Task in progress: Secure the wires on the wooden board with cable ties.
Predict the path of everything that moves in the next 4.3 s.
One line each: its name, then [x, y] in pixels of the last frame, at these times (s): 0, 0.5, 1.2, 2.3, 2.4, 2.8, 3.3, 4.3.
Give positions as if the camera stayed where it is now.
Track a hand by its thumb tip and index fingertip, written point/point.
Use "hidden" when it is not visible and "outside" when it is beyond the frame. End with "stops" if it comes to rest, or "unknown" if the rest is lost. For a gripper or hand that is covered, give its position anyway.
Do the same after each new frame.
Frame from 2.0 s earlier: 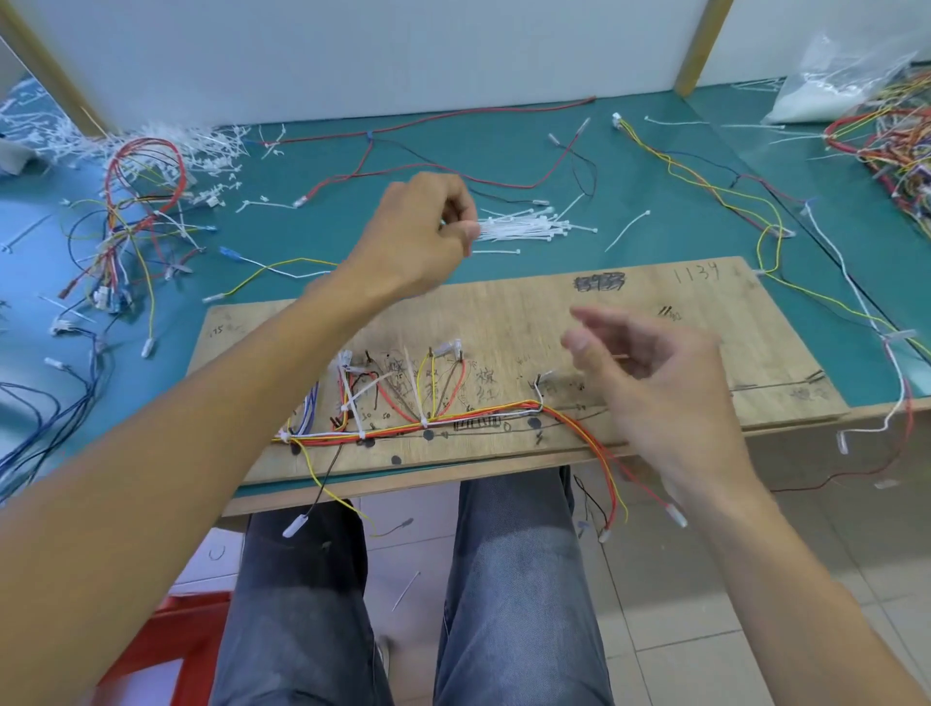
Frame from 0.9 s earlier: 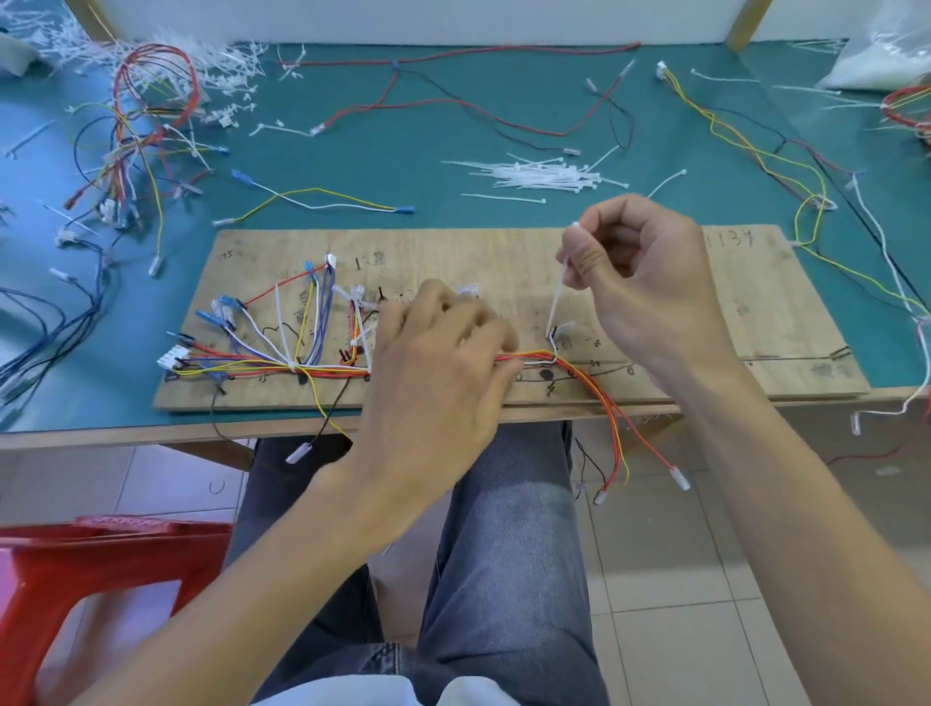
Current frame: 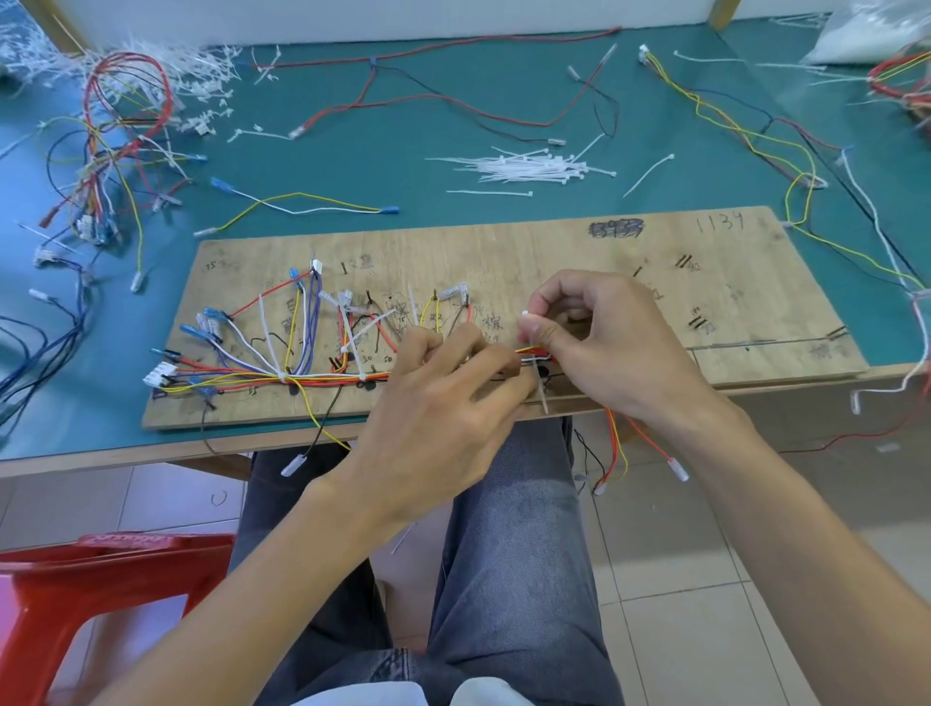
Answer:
white cable tie: [535, 364] [534, 342] [533, 335] [531, 335] [531, 335] [531, 335] [531, 335] [530, 345]
left hand: [519, 387]/[520, 374] [543, 372]/[535, 378] [535, 333]/[532, 346] [534, 330]/[531, 344] [536, 332]/[532, 345] [538, 334]/[536, 349] [537, 333]/[533, 348] [538, 315]/[540, 328]
right hand: [522, 321]/[531, 327] [526, 338]/[530, 330] [535, 342]/[536, 328] [531, 341]/[533, 330] [533, 343]/[531, 329] [533, 342]/[532, 331] [533, 343]/[533, 332] [526, 360]/[532, 349]

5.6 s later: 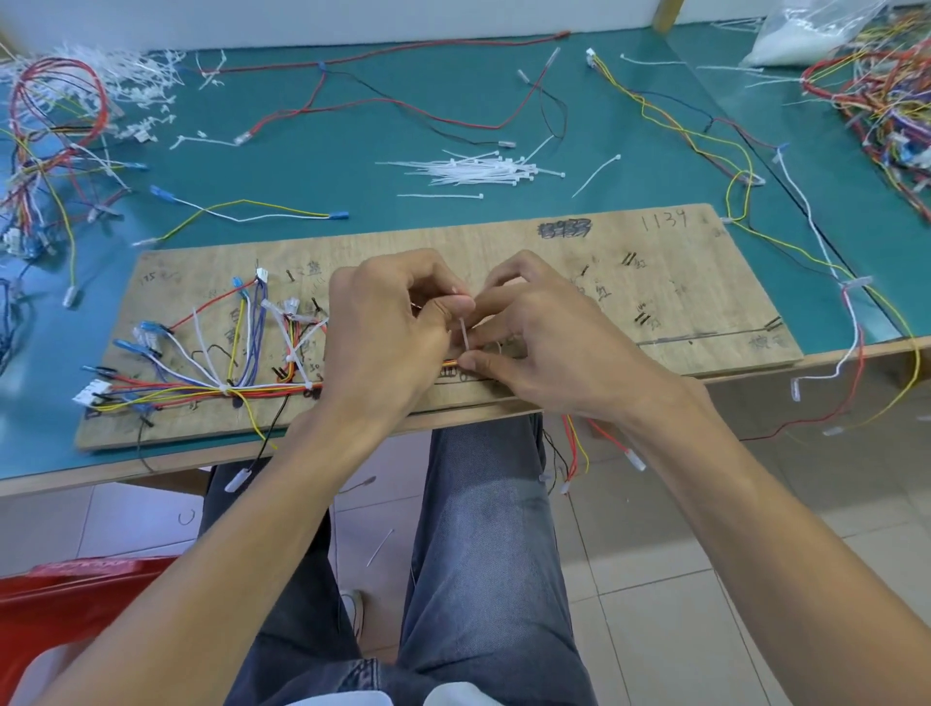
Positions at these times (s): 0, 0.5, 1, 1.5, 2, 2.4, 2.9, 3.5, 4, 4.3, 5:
white cable tie: [464, 329] [473, 318] [470, 311] stops
multicolored wire harness: [371, 383] [377, 379] [373, 380] [354, 391] [345, 392] [333, 396] [353, 388] [370, 375] stops
left hand: [461, 302]/[469, 306] [488, 321]/[475, 274] [193, 504]/[175, 506] [249, 502]/[272, 506] [278, 502]/[273, 544] [338, 504]/[355, 468] [328, 407]/[322, 432] [381, 399]/[402, 395] [353, 374]/[367, 380] [350, 395]/[359, 400] [349, 393]/[339, 406]
right hand: [459, 362]/[465, 360] [471, 347]/[470, 322] [287, 515]/[308, 474] [279, 499]/[274, 516] [318, 513]/[307, 546] [354, 500]/[373, 540] [467, 391]/[471, 406] [501, 375]/[508, 377] [501, 372]/[495, 371] [509, 383]/[498, 377] [496, 382]/[500, 371]

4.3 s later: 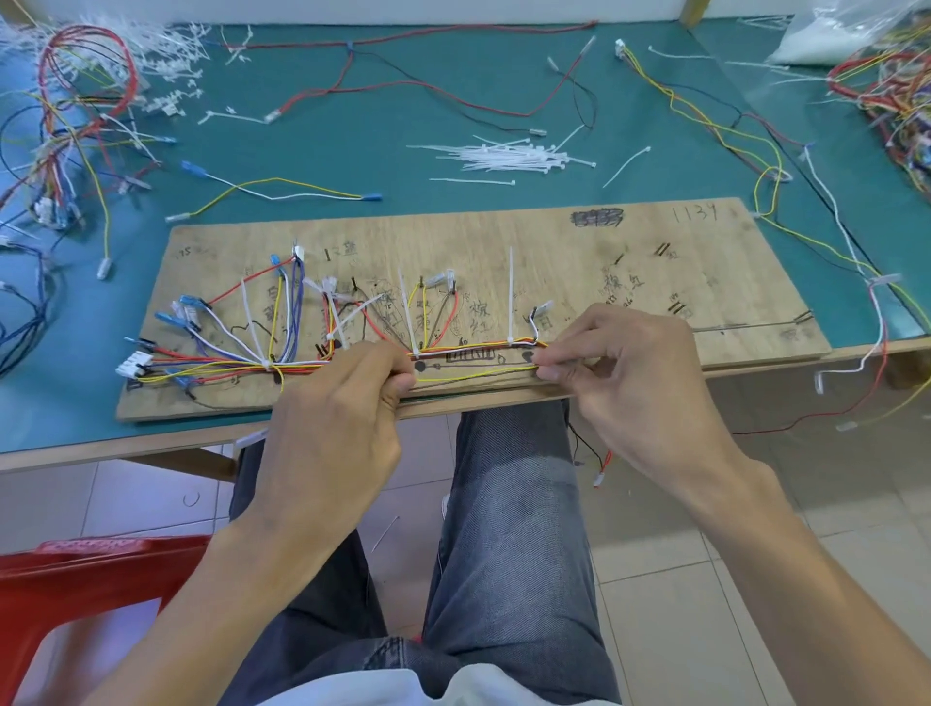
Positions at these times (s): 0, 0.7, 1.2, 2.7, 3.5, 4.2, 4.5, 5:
white cable tie: hidden hidden hidden [406, 374] [395, 358] [402, 362] [404, 363] hidden
left hand: [396, 373]/[404, 379] [392, 371]/[384, 384] [406, 374]/[383, 390] [405, 366]/[403, 361] [391, 356]/[390, 380] [384, 370]/[396, 355] [385, 376]/[403, 363] [390, 380]/[408, 383]
right hand: [547, 367]/[538, 361] [535, 365]/[538, 355] [523, 319]/[536, 312] [458, 294]/[425, 320] [419, 382]/[396, 383] [397, 376]/[399, 412] [399, 377]/[400, 410] [395, 364]/[409, 362]

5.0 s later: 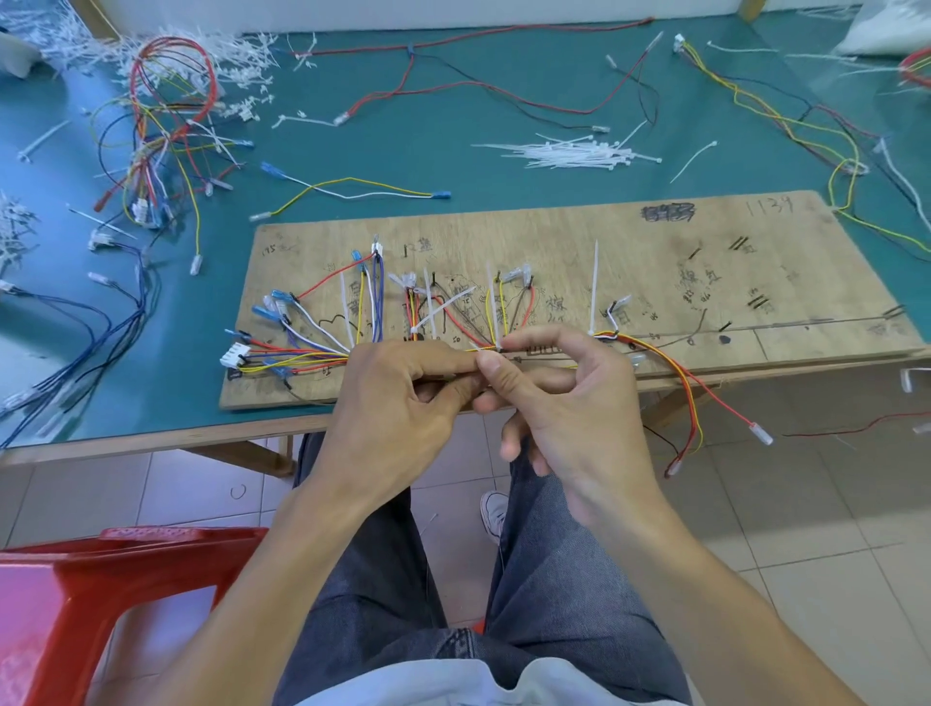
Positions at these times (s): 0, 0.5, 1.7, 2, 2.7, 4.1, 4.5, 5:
white cable tie: hidden hidden [471, 355] [400, 370] stops
wooden board: [554, 293] [554, 293] [554, 293] [554, 293] [511, 303] [454, 311] stops
multicolored wire harness: [496, 346] [495, 344] [499, 349] [500, 346] [444, 359] [394, 367] stops
left hand: [478, 371]/[498, 374] [477, 341]/[481, 351] [437, 301]/[436, 314] [371, 339]/[369, 337] [297, 368]/[314, 362] [529, 373]/[537, 364] [535, 359]/[550, 349] [578, 340]/[581, 346]
right hand: [490, 355]/[499, 354] [482, 363]/[475, 360] [469, 392]/[470, 378] [618, 321]/[625, 313] [572, 332]/[563, 343] [651, 345]/[676, 351] [657, 349]/[653, 356] [673, 344]/[683, 346]

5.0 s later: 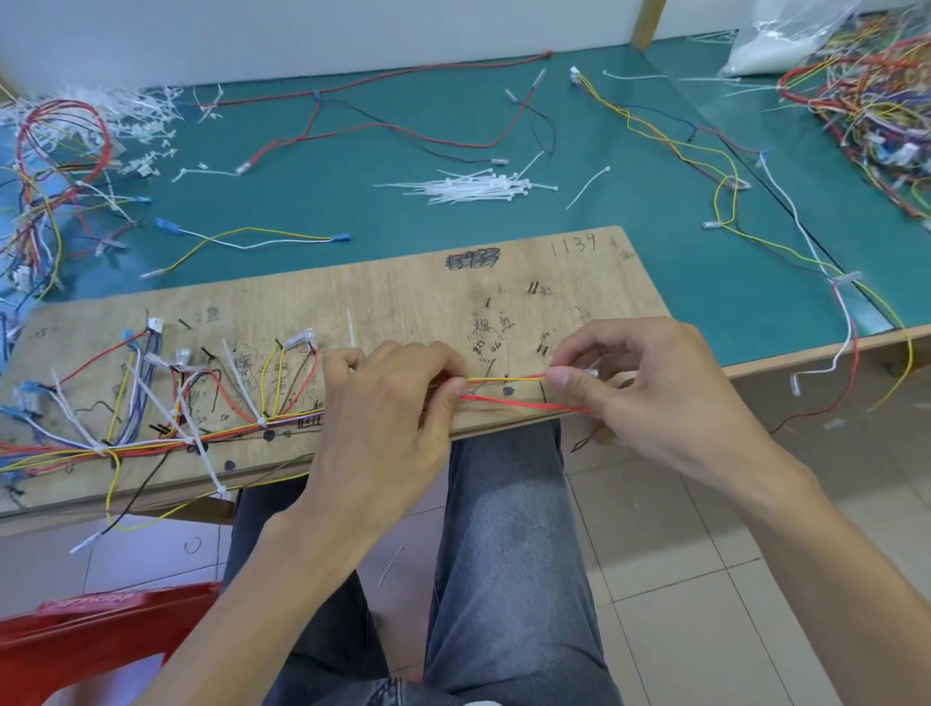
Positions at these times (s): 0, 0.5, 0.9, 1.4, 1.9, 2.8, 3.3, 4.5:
left hand: [455, 379]/[459, 385] [446, 370]/[453, 378] [474, 384]/[479, 384] [473, 390]/[496, 381] [470, 393]/[500, 382] [482, 383]/[510, 377] [477, 390]/[499, 385] [489, 386]/[483, 391]
right hand: [553, 374]/[559, 376] [576, 389]/[576, 389] [657, 356]/[655, 357] [672, 341]/[662, 317] [672, 343]/[667, 317] [679, 335]/[669, 293] [706, 358]/[653, 295] [553, 377]/[552, 376]

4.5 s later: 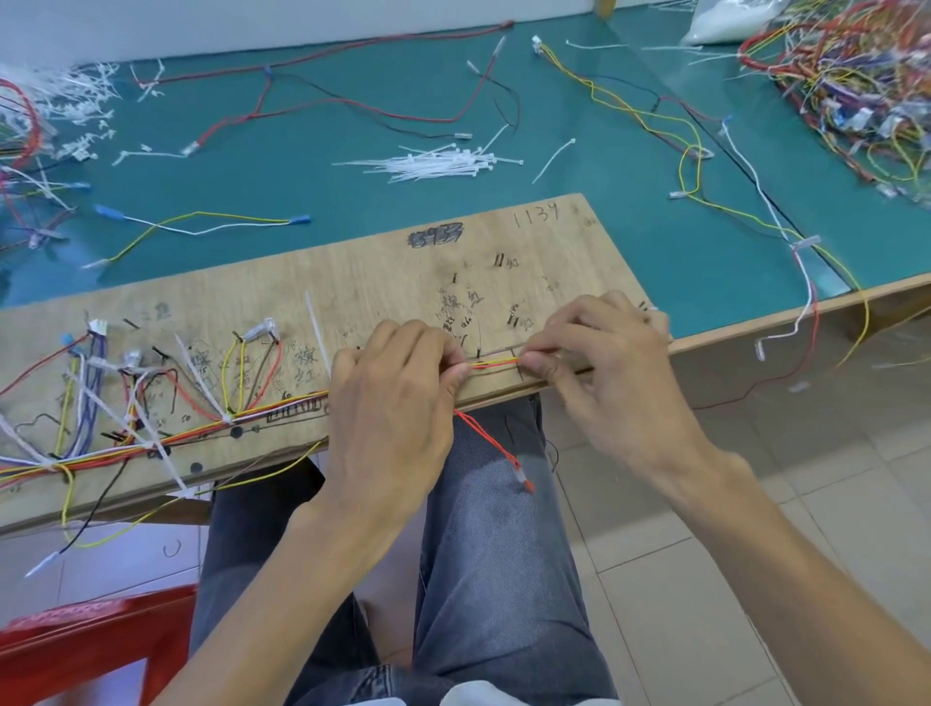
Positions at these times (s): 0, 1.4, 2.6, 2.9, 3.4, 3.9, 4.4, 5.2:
left hand: [458, 365]/[452, 370] [446, 364]/[451, 362] [399, 391]/[447, 356] [398, 400]/[452, 358] [461, 374]/[467, 373] [468, 382]/[470, 371] [464, 382]/[472, 369] [456, 390]/[470, 365]
right hand: [522, 352]/[522, 351] [536, 426]/[537, 423] [558, 449]/[580, 482] [579, 422]/[574, 455] [636, 315]/[620, 336] [506, 221]/[509, 228] [482, 244]/[494, 233] [535, 470]/[540, 477]

